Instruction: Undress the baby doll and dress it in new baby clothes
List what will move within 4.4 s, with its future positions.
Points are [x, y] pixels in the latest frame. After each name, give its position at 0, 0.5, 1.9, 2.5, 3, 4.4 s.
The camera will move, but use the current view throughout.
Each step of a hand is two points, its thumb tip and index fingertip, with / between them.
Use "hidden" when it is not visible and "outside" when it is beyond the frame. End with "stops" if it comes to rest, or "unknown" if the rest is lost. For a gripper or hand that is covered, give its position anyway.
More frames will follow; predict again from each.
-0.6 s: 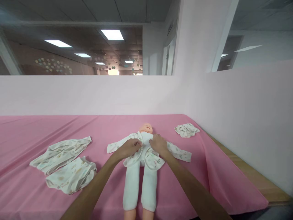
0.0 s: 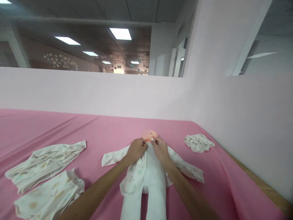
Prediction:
white baby shirt with green print: [144, 161] [143, 163] [144, 164] [144, 164] [145, 163] [150, 156]
left hand: [145, 144]/[145, 147] [146, 143]/[146, 145] [147, 146]/[147, 147] [147, 147]/[149, 148] [148, 145]/[148, 147] [150, 159]/[148, 158]
right hand: [153, 139]/[152, 143] [150, 143]/[148, 144] [152, 148]/[148, 147] [152, 150]/[145, 145] [153, 155]/[146, 152] [161, 161]/[157, 158]

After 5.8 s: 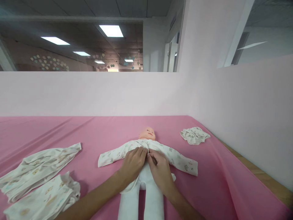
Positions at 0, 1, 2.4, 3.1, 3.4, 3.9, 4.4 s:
white baby shirt with green print: [146, 153] [144, 155] [147, 154] [146, 153] [144, 154] [142, 159] [141, 160]
left hand: [143, 155]/[145, 156] [144, 148]/[140, 155] [138, 173]/[141, 170] [142, 163]/[142, 166] [143, 165]/[143, 168] [140, 166]/[143, 170] [140, 167]/[140, 173]
right hand: [149, 153]/[146, 159] [149, 159]/[144, 156] [159, 175]/[160, 178] [154, 162]/[155, 168] [152, 164]/[151, 167] [145, 173]/[140, 168] [144, 178]/[139, 172]

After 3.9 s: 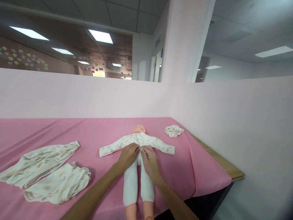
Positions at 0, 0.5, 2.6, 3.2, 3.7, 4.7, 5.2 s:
baby doll: [139, 156] [139, 156] [138, 146] [140, 145] [138, 144] [139, 152] [139, 152]
white baby shirt with green print: [139, 142] [138, 143] [139, 137] [139, 136] [139, 135] [137, 138] [137, 138]
white baby pants with green print: [174, 131] [174, 131] [174, 131] [174, 131] [169, 128] [151, 164] [164, 151]
right hand: [142, 148]/[138, 147] [141, 152]/[137, 150] [147, 136]/[145, 137] [169, 134]/[169, 133] [171, 121]/[170, 124] [152, 144]/[148, 135] [171, 126]/[171, 137]

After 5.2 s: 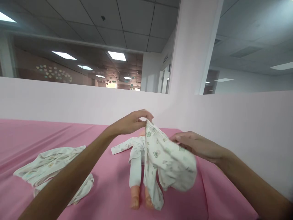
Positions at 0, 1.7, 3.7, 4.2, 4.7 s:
white baby pants with green print: [167, 162] [176, 163] [168, 179] [172, 185] [160, 213]
left hand: [150, 123]/[153, 125] [203, 211]/[187, 215] [154, 148]/[157, 150] [178, 186]/[178, 180] [149, 184]/[150, 191]

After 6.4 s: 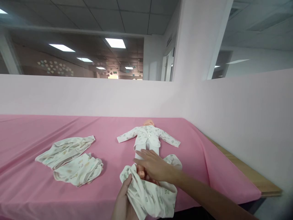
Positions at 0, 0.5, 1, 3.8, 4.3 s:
white baby pants with green print: [151, 193] [150, 188] [152, 175] [154, 175] [154, 178]
left hand: [136, 172]/[141, 170] [135, 170]/[144, 163] [135, 175]/[138, 164] [141, 176]/[142, 160] [151, 167]/[149, 167]
right hand: [144, 167]/[138, 167] [136, 188]/[138, 183] [147, 156]/[146, 155] [165, 194]/[161, 169] [171, 160]/[170, 162]

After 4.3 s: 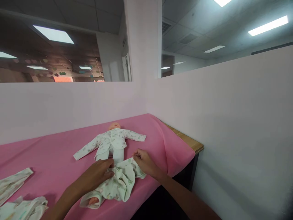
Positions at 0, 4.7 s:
white baby pants with green print: [118, 182] [110, 192]
left hand: [113, 172]/[111, 173] [114, 166]/[117, 167]
right hand: [134, 156]/[133, 159] [119, 176]/[123, 181]

